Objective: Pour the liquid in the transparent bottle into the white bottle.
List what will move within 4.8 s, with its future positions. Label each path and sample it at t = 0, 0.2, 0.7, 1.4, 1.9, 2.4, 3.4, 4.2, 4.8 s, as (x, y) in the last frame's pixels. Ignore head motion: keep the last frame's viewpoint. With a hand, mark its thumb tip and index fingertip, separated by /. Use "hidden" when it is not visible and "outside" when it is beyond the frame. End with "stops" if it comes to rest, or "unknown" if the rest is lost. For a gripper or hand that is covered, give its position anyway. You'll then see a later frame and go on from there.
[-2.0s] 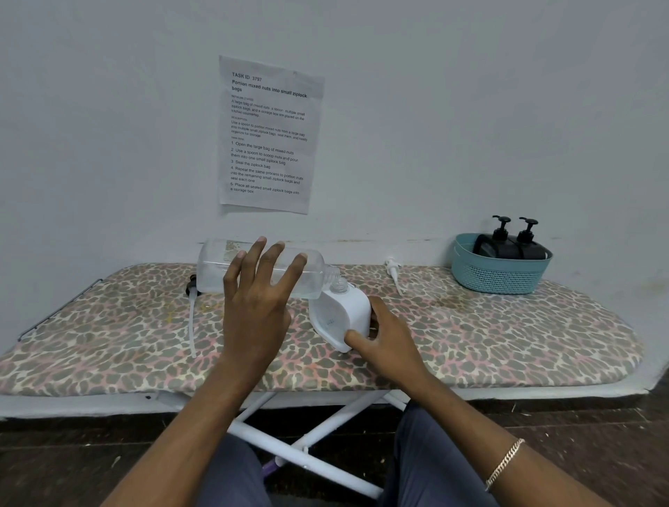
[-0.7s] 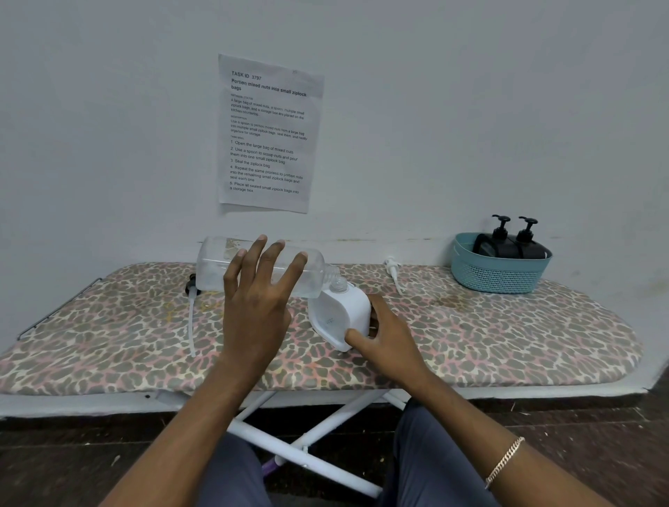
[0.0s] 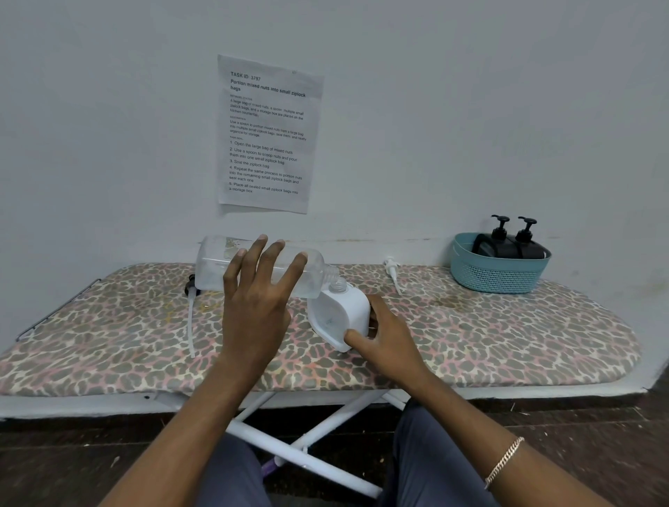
transparent plastic bottle: (266, 268) (266, 268) (266, 267) (267, 266) (267, 266) (267, 265) (270, 258) (278, 245) (297, 230)
left hand: (253, 299)/(288, 254) (254, 300)/(288, 255) (254, 300)/(289, 255) (253, 299)/(290, 255) (254, 300)/(290, 256) (254, 298)/(291, 255) (252, 290)/(295, 252) (257, 267)/(306, 244) (274, 247)/(323, 238)

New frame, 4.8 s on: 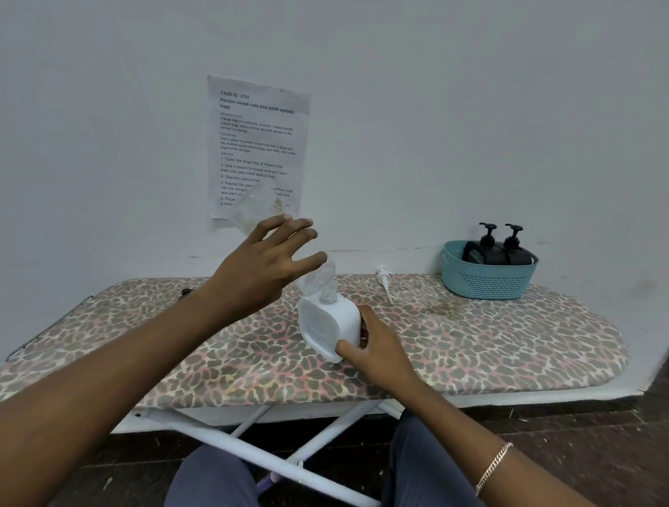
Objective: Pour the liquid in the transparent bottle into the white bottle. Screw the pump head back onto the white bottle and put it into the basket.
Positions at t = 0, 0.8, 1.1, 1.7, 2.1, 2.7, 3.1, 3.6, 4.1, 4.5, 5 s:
transparent plastic bottle: (286, 243) (293, 240) (289, 241) (268, 279) (264, 289) (263, 295) stops
left hand: (263, 260)/(312, 250) (271, 259)/(316, 249) (267, 261)/(314, 250) (272, 299)/(289, 256) (278, 292)/(246, 266) (291, 301)/(243, 275) (296, 284)/(251, 268) (346, 318)/(311, 302) (347, 335)/(315, 307) (333, 341)/(316, 314) (330, 340)/(319, 311)
right hand: (337, 343)/(345, 307) (337, 341)/(345, 307) (338, 341)/(345, 307) (338, 341)/(347, 305) (339, 341)/(347, 306) (328, 340)/(344, 311) (327, 339)/(343, 314) (331, 336)/(342, 334) (347, 351)/(335, 337) (371, 324)/(356, 315) (378, 265)/(392, 266)

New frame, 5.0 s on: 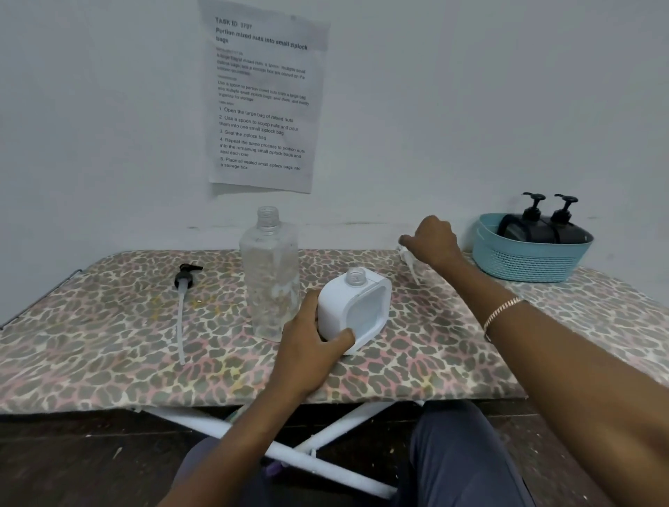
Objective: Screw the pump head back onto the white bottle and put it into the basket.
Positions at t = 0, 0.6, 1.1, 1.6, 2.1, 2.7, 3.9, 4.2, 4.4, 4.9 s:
white square bottle: (354, 310) (355, 311) (368, 321) stops
white pump head: (407, 257) (410, 253) (392, 187) (391, 187) (372, 240) (368, 272) stops
left hand: (353, 331)/(339, 297) (351, 332)/(341, 295) (359, 341)/(348, 302) (364, 339)/(350, 296) (363, 338)/(350, 298) (366, 336)/(347, 293) (363, 338)/(350, 296) stops
right hand: (404, 240)/(420, 243) (406, 258)/(417, 252) (389, 198)/(384, 200) (383, 205)/(386, 193) (362, 264)/(368, 241) (372, 283)/(362, 253) (364, 282)/(355, 269) (356, 284)/(363, 280) (359, 282)/(358, 265) (348, 287)/(369, 278)

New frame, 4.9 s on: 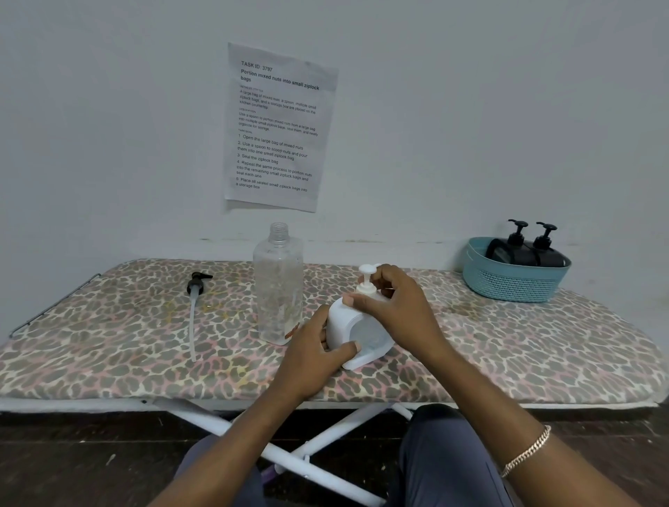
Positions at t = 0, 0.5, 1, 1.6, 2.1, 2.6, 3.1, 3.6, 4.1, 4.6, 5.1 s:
white square bottle: (362, 330) (363, 331) (362, 331) (362, 331) (354, 326) (368, 324) (380, 309) (464, 243) (503, 233) (492, 259) (489, 261)
white pump head: (367, 282) (368, 282) (367, 286) (366, 286) (356, 280) (373, 280) (386, 262) (475, 192) (518, 185) (504, 222) (501, 229)
left hand: (355, 341)/(346, 304) (359, 341)/(346, 304) (359, 341)/(347, 307) (360, 342)/(347, 308) (378, 348)/(342, 313) (360, 350)/(358, 336) (378, 334)/(362, 298) (465, 255)/(450, 225) (504, 242)/(493, 213) (492, 257)/(489, 258) (485, 255)/(486, 267)
right hand: (347, 296)/(366, 290) (353, 293)/(362, 292) (363, 296)/(358, 287) (360, 298)/(356, 286) (352, 294)/(363, 277) (348, 313)/(373, 300) (374, 299)/(396, 290) (460, 225)/(483, 235) (503, 214)/(523, 221) (493, 249)/(506, 249) (499, 256)/(503, 255)

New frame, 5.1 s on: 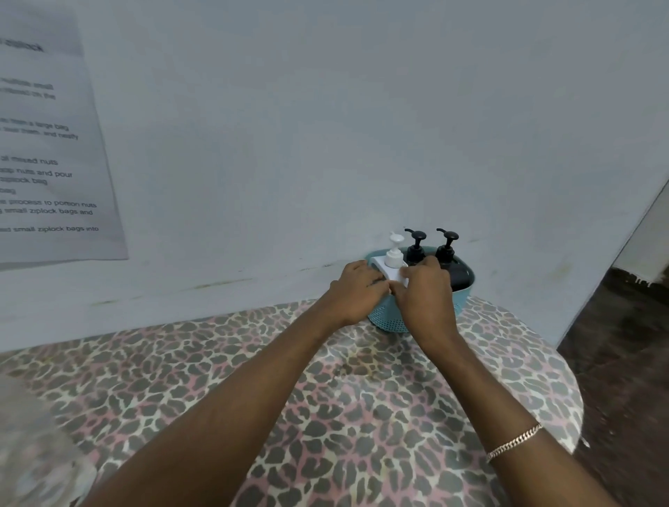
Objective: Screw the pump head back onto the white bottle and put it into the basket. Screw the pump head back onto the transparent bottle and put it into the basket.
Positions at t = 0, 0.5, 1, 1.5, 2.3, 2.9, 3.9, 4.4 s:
white pump head: (395, 251) (395, 255) (395, 278) stops
left hand: (381, 283)/(385, 296) (373, 306)/(361, 286) (251, 441)/(240, 382) outside outside outside outside outside
right hand: (397, 280)/(403, 277) (393, 283)/(398, 270) (282, 390)/(296, 356) outside outside outside unknown

